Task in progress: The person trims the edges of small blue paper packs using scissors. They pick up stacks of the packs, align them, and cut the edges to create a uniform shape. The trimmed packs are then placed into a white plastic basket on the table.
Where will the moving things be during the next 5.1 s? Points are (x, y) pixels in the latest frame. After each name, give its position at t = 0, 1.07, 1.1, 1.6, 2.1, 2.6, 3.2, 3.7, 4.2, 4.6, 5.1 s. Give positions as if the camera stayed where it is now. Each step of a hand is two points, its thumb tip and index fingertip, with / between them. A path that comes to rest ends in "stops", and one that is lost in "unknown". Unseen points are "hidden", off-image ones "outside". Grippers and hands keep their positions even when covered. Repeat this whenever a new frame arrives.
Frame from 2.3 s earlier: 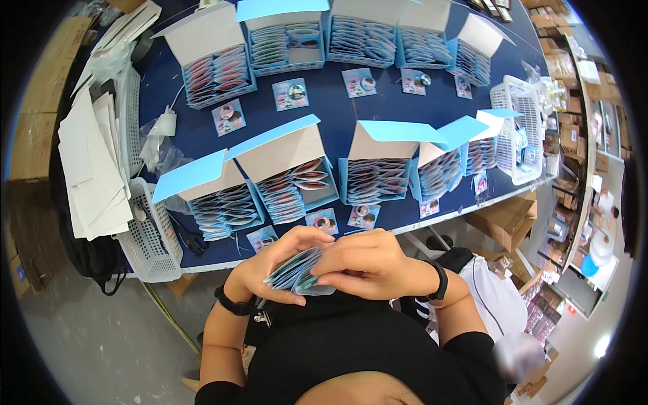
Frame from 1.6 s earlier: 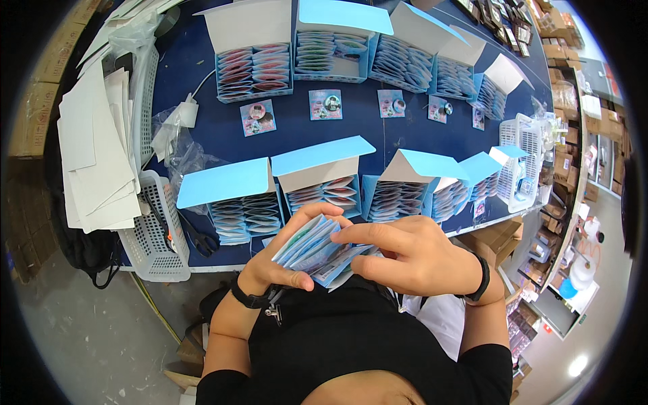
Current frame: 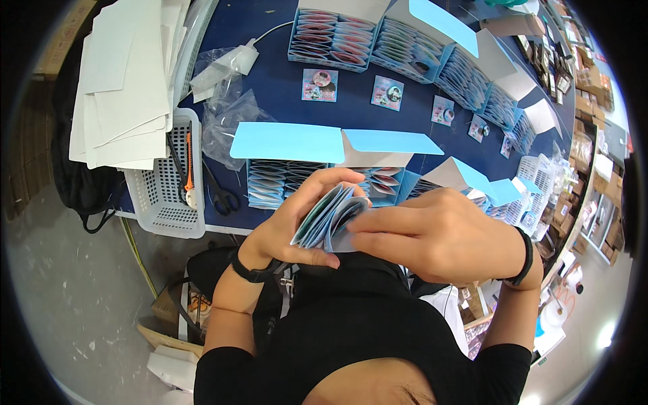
stack of small blue paper packs: (326, 219) (317, 210) (316, 214) (304, 253) (251, 310) (252, 310) (246, 315) (246, 318) (244, 306) (261, 308) (304, 292)
small blue paper pack: hidden (339, 226) (337, 230) (342, 270) (304, 186) (297, 173) (300, 171) (299, 170) (301, 174) hidden hidden
left hand: (339, 273)/(354, 174) (337, 265)/(359, 167) (335, 264)/(353, 161) (323, 291)/(318, 204) (260, 328)/(244, 276) (268, 334)/(264, 275) (259, 339)/(264, 286) (259, 344)/(266, 293) (256, 331)/(260, 277) (272, 336)/(282, 278) (309, 322)/(321, 270)
right hand: (398, 246)/(381, 238) (402, 230)/(377, 239) (399, 227)/(369, 238) (361, 260)/(364, 258) (310, 202)/(310, 200) (308, 188)/(309, 186) (307, 184)/(309, 182) (311, 179)/(308, 178) (313, 184)/(304, 180) (318, 212)/(300, 203) (329, 306)/(328, 301)

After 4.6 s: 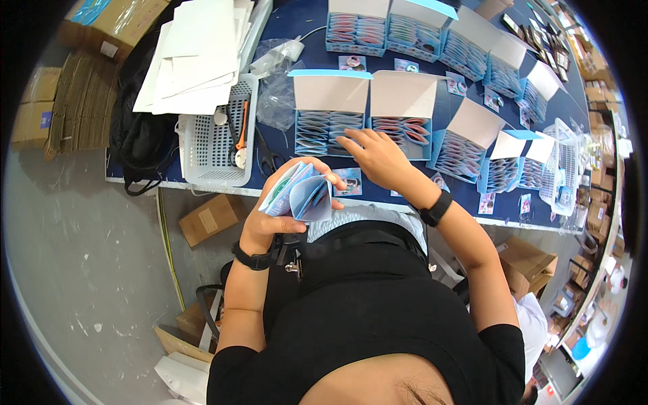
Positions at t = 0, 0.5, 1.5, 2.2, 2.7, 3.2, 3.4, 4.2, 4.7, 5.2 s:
stack of small blue paper packs: (298, 193) (346, 204) (492, 218) (532, 200) (528, 189) (480, 150) (448, 153) (434, 141) (440, 144) (476, 143)
small blue paper pack: hidden hidden (495, 228) (537, 207) (533, 196) (548, 106) (502, 73) (475, 63) (468, 64) hidden
left hand: (305, 230)/(323, 166) (351, 238)/(364, 192) (489, 236)/(485, 212) (535, 213)/(528, 197) (532, 205)/(517, 181) (500, 164)/(468, 138) (466, 174)/(443, 141) (449, 156)/(437, 136) (456, 161)/(447, 139) (498, 169)/(482, 133)
right hand: (359, 155)/(342, 138) (374, 236)/(372, 229) (507, 240)/(512, 234) (544, 205)/(547, 199) (545, 214)/(544, 201) (560, 118)/(557, 108) (512, 74)/(508, 72) (485, 66)/(485, 67) (480, 76)/(474, 74) (515, 99)/(506, 89)

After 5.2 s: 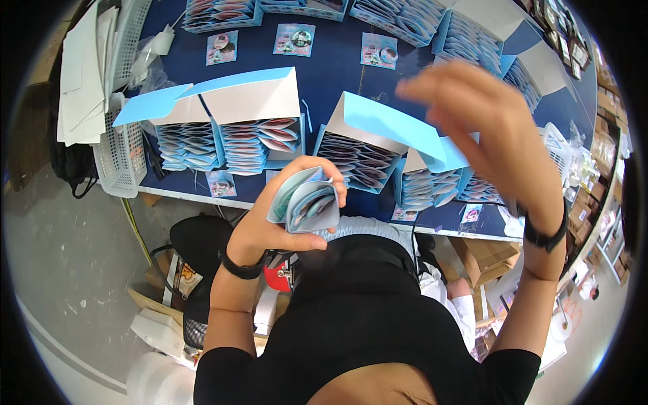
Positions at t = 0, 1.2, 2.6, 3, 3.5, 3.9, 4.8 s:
stack of small blue paper packs: (304, 201) (395, 288) (402, 299) (363, 298) (166, 272) (140, 262) (142, 261)
small blue paper pack: hidden hidden (411, 305) (376, 307) (215, 200) (205, 150) (210, 147)
left hand: (327, 253)/(338, 174) (388, 317)/(417, 268) (397, 318)/(422, 273) (367, 332)/(395, 279) (183, 290)/(179, 252) (148, 283)/(146, 243) (161, 276)/(150, 259)
right hand: (444, 112)/(417, 95) (429, 302)/(433, 299) (425, 306)/(428, 305) (392, 314)/(398, 312) (237, 204)/(236, 200) (222, 160)/(220, 157) (230, 159)/(223, 152)

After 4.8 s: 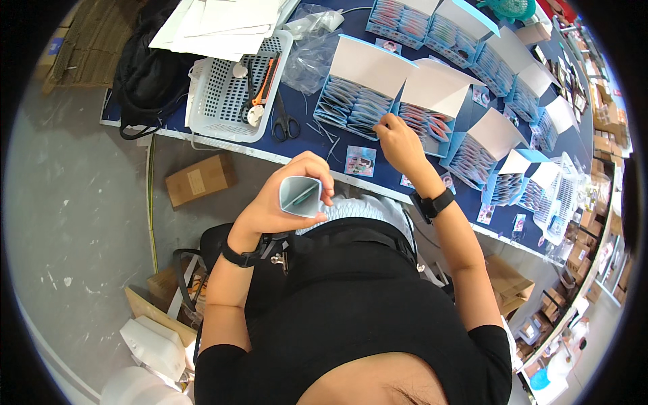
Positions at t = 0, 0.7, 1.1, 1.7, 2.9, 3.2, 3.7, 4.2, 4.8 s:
stack of small blue paper packs: (301, 196) (331, 202) (340, 209) (375, 194) (446, 200) (478, 197) (480, 191) (467, 127) (462, 55)
left hand: (325, 222)/(327, 191) (336, 226)/(353, 195) (347, 236)/(368, 200) (369, 196)/(386, 187) (442, 197)/(437, 193) (481, 200)/(471, 191) (486, 198)/(471, 169) (411, 178)/(407, 132) (243, 196)/(241, 176)
right hand: (383, 138)/(377, 131) (356, 225)/(345, 215) (361, 231)/(346, 219) (409, 210)/(392, 205) (457, 204)/(457, 195) (488, 199)/(488, 190) (491, 201)/(495, 192) (487, 138)/(493, 133) (474, 52)/(472, 52)

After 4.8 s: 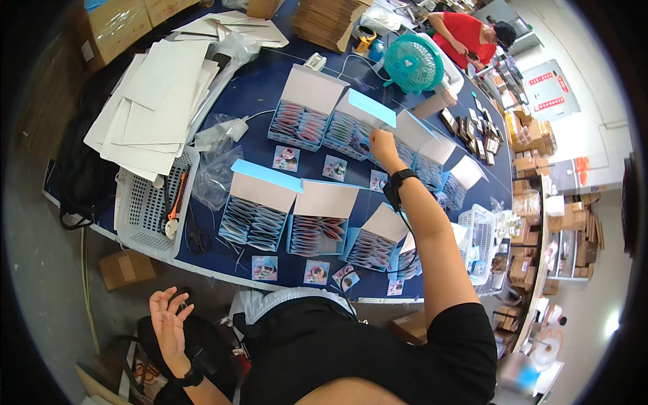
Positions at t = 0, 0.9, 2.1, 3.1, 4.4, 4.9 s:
bunch of small blue printed packs: hidden hidden (463, 263) (473, 249) (466, 247) (483, 283)
left hand: (168, 312)/(164, 291) (191, 269)/(194, 248) (352, 297)/(345, 283) (363, 304)/(348, 287) (369, 306)/(358, 289) (459, 299)/(441, 269)
right hand: (373, 140)/(371, 140) (391, 154)/(390, 145) (458, 275)/(466, 263) (475, 255)/(482, 246) (456, 254)/(465, 241) (476, 291)/(491, 269)

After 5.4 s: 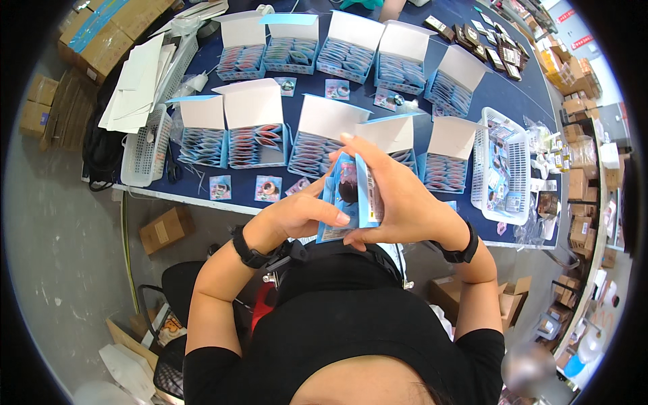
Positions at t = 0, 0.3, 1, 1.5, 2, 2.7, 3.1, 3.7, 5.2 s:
bunch of small blue printed packs: (349, 196) (251, 186) (166, 209) (161, 240) (151, 224) (177, 245) (169, 230) (198, 194) (156, 206)
small blue paper pack: hidden (293, 159) (174, 215) (164, 245) (178, 254) (179, 250) (179, 249) hidden hidden
left hand: (341, 219)/(373, 186) (235, 209)/(288, 158) (161, 179)/(193, 205) (167, 210)/(189, 251) (144, 195)/(180, 222) (192, 235)/(193, 261) (179, 203)/(193, 246) (187, 212)/(209, 170) (145, 216)/(190, 184)
right hand: (350, 238)/(341, 143) (271, 205)/(273, 113) (173, 228)/(171, 208) (170, 255)/(158, 222) (174, 263)/(179, 248) (177, 263)/(173, 260) (183, 257)/(180, 240) (204, 188)/(203, 172) (159, 240)/(146, 189)

